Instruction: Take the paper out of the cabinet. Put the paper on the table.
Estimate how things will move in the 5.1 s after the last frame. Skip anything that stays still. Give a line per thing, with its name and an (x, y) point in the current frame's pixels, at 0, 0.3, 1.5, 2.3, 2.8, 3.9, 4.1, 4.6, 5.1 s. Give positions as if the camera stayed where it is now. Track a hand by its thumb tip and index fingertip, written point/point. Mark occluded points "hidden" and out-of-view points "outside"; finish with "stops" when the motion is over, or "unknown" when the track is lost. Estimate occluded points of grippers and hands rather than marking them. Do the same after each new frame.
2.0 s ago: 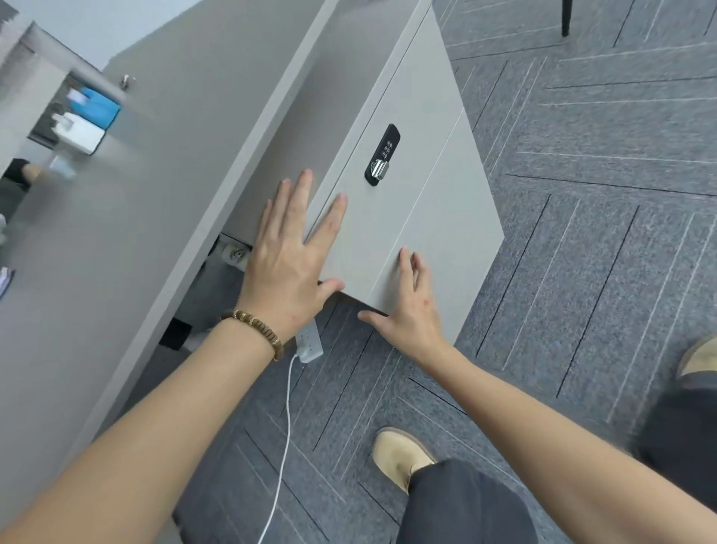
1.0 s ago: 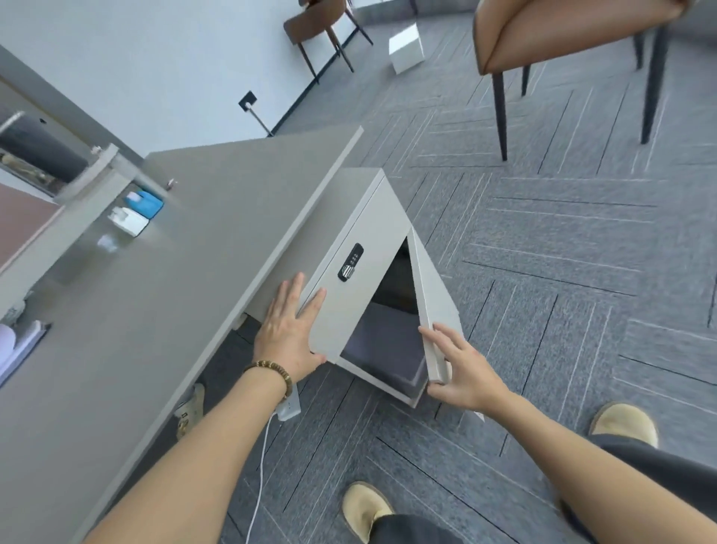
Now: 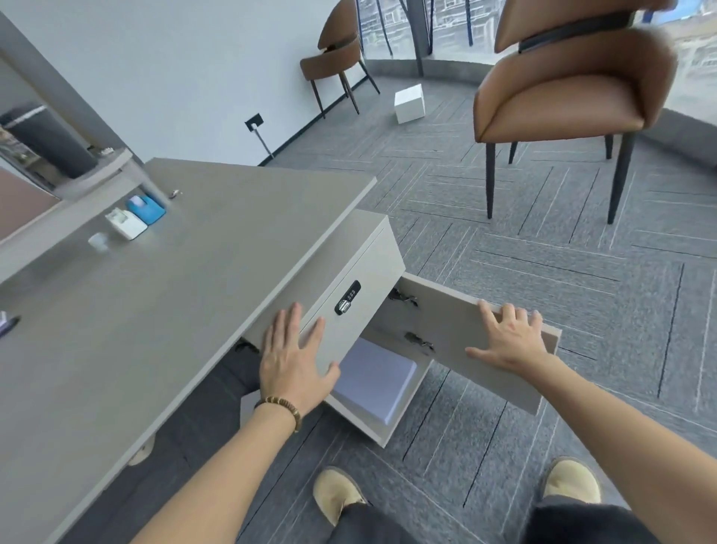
gray cabinet door: (468, 337) (478, 331) (503, 323) stops
stack of white paper: (372, 376) (372, 376) (372, 376) (374, 367) (390, 380) (413, 396) (415, 412) outside hidden
left hand: (334, 360)/(318, 315) (350, 368)/(336, 329) (391, 399)/(360, 394) (402, 397)/(370, 407) (410, 413)/(380, 425) (421, 436)/(406, 429) (423, 455)/(404, 444) (373, 526)/(343, 482) outside
right hand: (462, 347)/(482, 299) (454, 331)/(477, 290) (408, 376)/(410, 360) (406, 384)/(414, 358) (421, 392)/(432, 384) (451, 415)/(458, 399) (467, 432)/(472, 415) (477, 497)/(473, 446) outside/(70, 528)

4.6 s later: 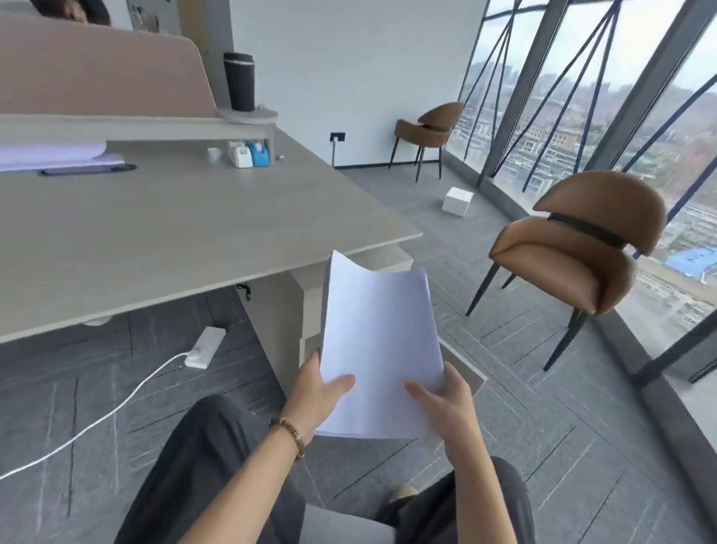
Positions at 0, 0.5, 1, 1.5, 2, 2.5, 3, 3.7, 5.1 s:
stack of white paper: (379, 351) (292, 248) (197, 186) (197, 177) (196, 165) (204, 174) (208, 172) (211, 172) (302, 187)
left hand: (352, 375)/(345, 354) (242, 290)/(229, 258) (158, 215)/(145, 191) (152, 186)/(156, 178) (164, 182)/(157, 167) (167, 184)/(153, 171) (181, 202)/(169, 184) (194, 211)/(184, 197) (295, 193)/(276, 191)
right hand: (407, 386)/(414, 370) (342, 286)/(345, 262) (242, 177)/(247, 183) (230, 176)/(234, 166) (238, 178)/(240, 170) (234, 172)/(241, 159) (233, 178)/(241, 160) (251, 211)/(253, 200) (327, 191)/(328, 176)

